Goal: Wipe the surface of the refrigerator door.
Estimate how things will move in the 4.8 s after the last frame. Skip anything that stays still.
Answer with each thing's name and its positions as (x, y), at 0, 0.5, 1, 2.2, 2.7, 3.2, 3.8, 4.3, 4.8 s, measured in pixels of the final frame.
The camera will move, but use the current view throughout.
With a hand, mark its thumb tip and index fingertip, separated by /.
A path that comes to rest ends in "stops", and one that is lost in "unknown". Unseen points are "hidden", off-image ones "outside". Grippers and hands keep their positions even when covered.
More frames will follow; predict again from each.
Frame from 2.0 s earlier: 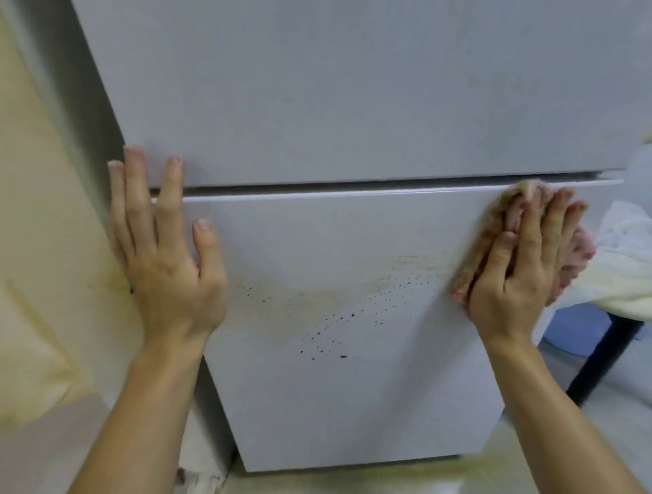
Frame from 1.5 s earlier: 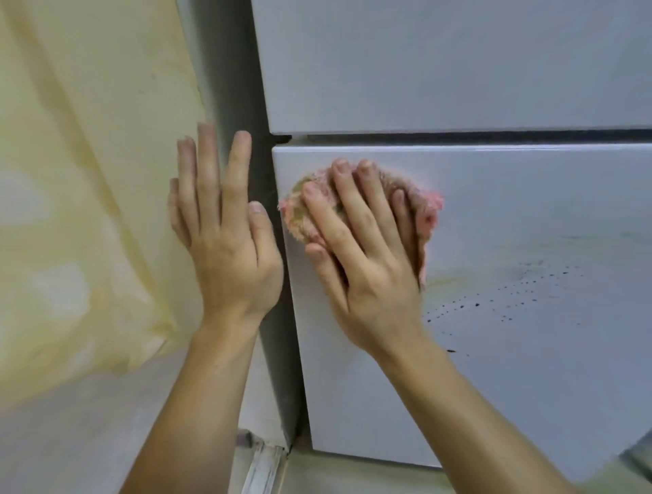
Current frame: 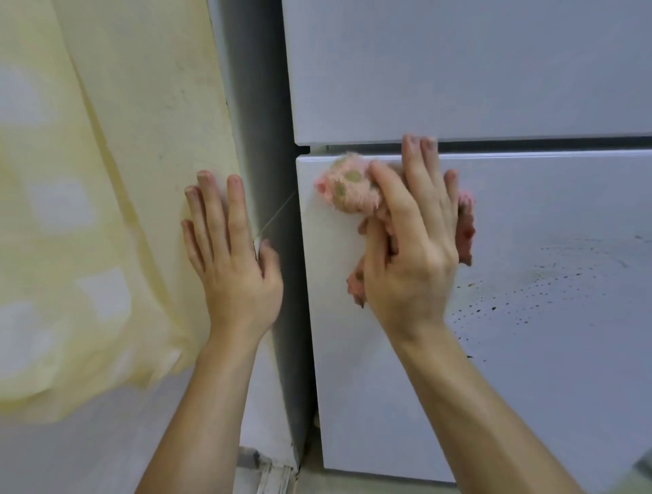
pink cloth with green spots: (385, 209) (352, 345) (393, 227) (437, 338) (468, 221) (485, 303) (525, 344) (617, 250) outside
left hand: (260, 242)/(220, 181) (260, 253)/(222, 183) (265, 249)/(224, 181) (348, 247)/(325, 193) (359, 258)/(352, 202) (384, 265)/(360, 210) (408, 273)/(402, 212) (433, 279)/(434, 216) (464, 288)/(466, 225)
right hand: (389, 199)/(383, 163) (375, 361)/(328, 327) (394, 240)/(382, 217) (444, 341)/(416, 338) (489, 222)/(472, 199) (501, 303)/(473, 288) (533, 347)/(509, 335) (628, 283)/(607, 245) outside

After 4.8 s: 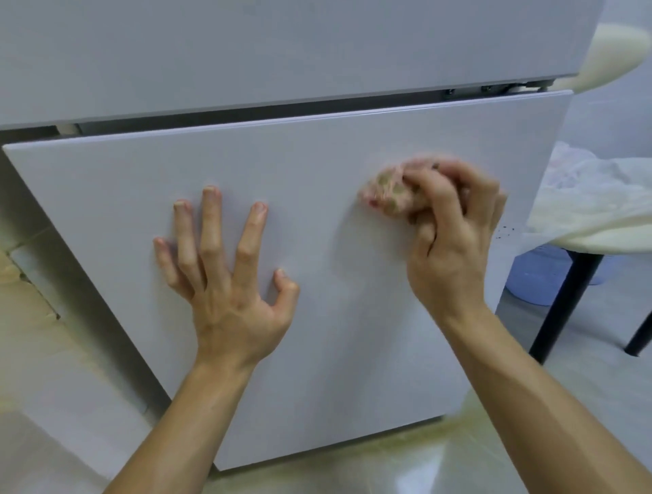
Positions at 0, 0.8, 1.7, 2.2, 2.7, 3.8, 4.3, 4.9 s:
pink cloth with green spots: (418, 190) (458, 185) (523, 89) (492, 256) (457, 213) (376, 289) (391, 195) (409, 161)
left hand: (274, 263)/(251, 200) (279, 265)/(257, 201) (279, 267)/(258, 200) (278, 267)/(257, 200) (277, 267)/(259, 201) (280, 267)/(257, 200) (274, 268)/(250, 204) (220, 260)/(201, 208)
right hand: (439, 214)/(412, 168) (467, 215)/(451, 171) (519, 131)/(559, 62) (485, 271)/(520, 236) (439, 234)/(468, 193) (375, 301)/(377, 284) (401, 216)/(411, 178) (424, 181)/(429, 147)

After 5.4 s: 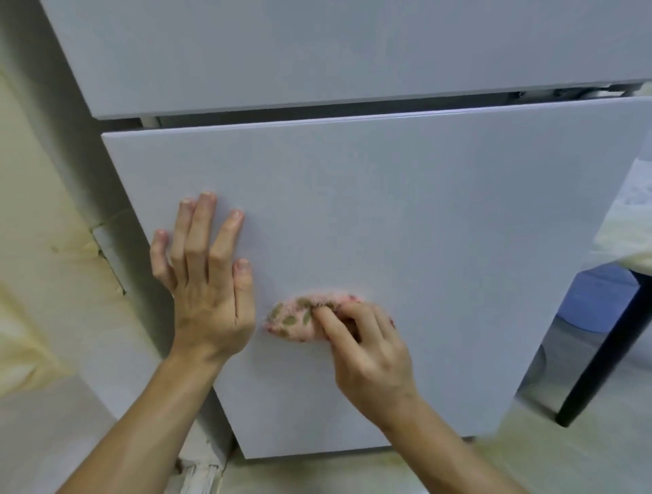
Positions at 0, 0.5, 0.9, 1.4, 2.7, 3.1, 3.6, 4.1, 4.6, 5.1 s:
pink cloth with green spots: (318, 317) (352, 176) (291, 350) (311, 168) (215, 336) (157, 156) (225, 383) (131, 193) (250, 377) (288, 223)
left hand: (237, 258)/(226, 207) (219, 263)/(203, 214) (212, 264)/(189, 215) (213, 269)/(187, 217) (116, 257)/(61, 201) (107, 266)/(62, 205) (99, 259)/(62, 206) (102, 266)/(65, 207) (113, 267)/(76, 216) (187, 276)/(167, 229)
right hand: (349, 317)/(327, 302) (371, 193)/(373, 154) (322, 345)/(297, 337) (328, 194)/(333, 150) (248, 331)/(229, 323) (212, 177)/(167, 146) (262, 377)/(232, 379) (170, 199)/(125, 157) (289, 373)/(244, 358) (326, 244)/(300, 224)

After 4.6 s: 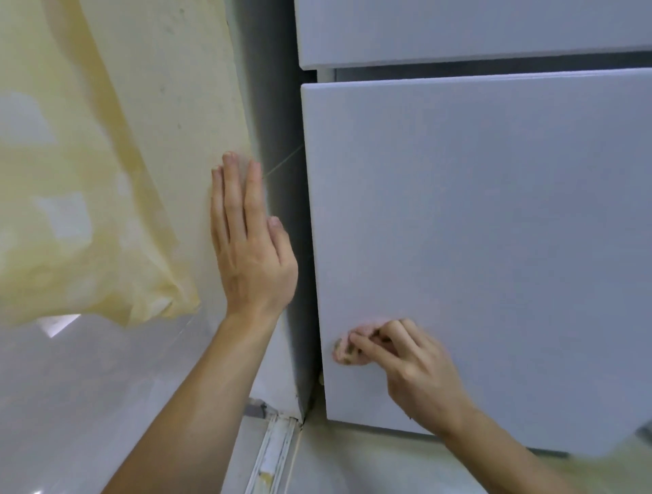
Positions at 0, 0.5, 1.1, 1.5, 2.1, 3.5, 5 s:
pink cloth with green spots: (365, 344) (455, 191) (462, 284) (461, 357) outside (566, 381) outside
left hand: (266, 219)/(247, 166) (333, 236)/(324, 187) (376, 258)/(370, 208) (379, 263)/(401, 212) (411, 272)/(418, 218) (468, 282)/(497, 227) (489, 282)/(526, 231)
right hand: (402, 347)/(361, 325) (494, 218)/(470, 193) (504, 287)/(471, 277) (500, 353)/(468, 346) outside (607, 375)/(587, 361) outside

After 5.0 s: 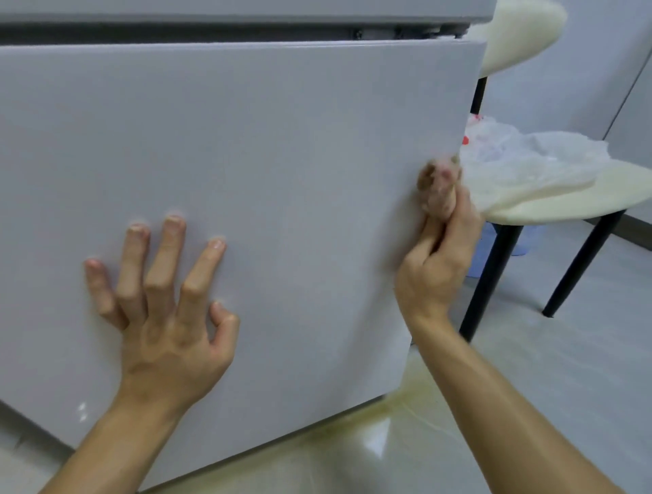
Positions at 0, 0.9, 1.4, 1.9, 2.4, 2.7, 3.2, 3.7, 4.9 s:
pink cloth with green spots: (440, 189) (433, 185) (35, 144) (72, 242) (283, 98) outside (204, 296) (301, 140) (379, 169)
left hand: (206, 294)/(207, 234) (120, 297)/(77, 225) (34, 302)/outside (21, 339)/outside outside outside outside (44, 316)/outside (11, 326)/outside
right hand: (438, 226)/(453, 194) (409, 218)/(457, 194) (34, 194)/(11, 100) (121, 251)/(55, 215) (256, 134)/(321, 98) outside (220, 309)/(196, 266) (282, 170)/(335, 135) (379, 178)/(397, 144)

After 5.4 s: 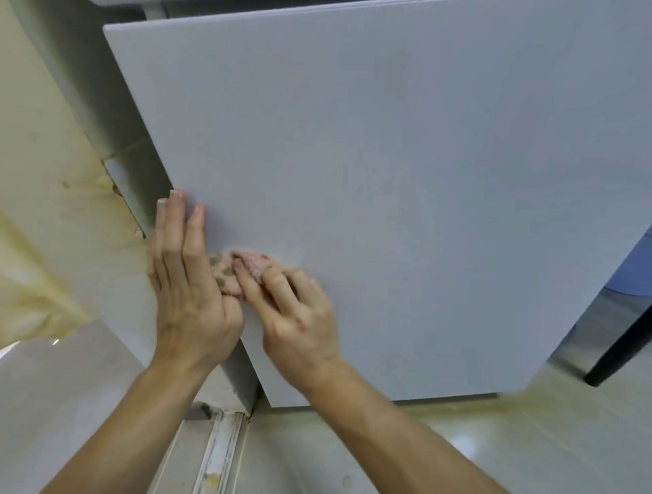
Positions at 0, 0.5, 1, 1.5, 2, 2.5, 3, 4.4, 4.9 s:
pink cloth with green spots: (244, 275) (442, 289) (442, 272) (338, 349) (542, 335) (289, 388) (423, 386) (332, 402) (454, 374)
left hand: (214, 267)/(190, 204) (265, 317)/(245, 252) (278, 305)/(246, 250) (264, 334)/(253, 277) (285, 330)/(265, 278) (277, 341)/(262, 295) (294, 347)/(276, 304) (282, 353)/(273, 306) (278, 351)/(265, 304)
right hand: (274, 281)/(247, 257) (476, 285)/(443, 265) (436, 311)/(462, 255) (371, 348)/(341, 335) (531, 357)/(554, 336) (299, 388)/(300, 380) (435, 386)/(443, 392) (332, 396)/(349, 388) (458, 380)/(463, 379)

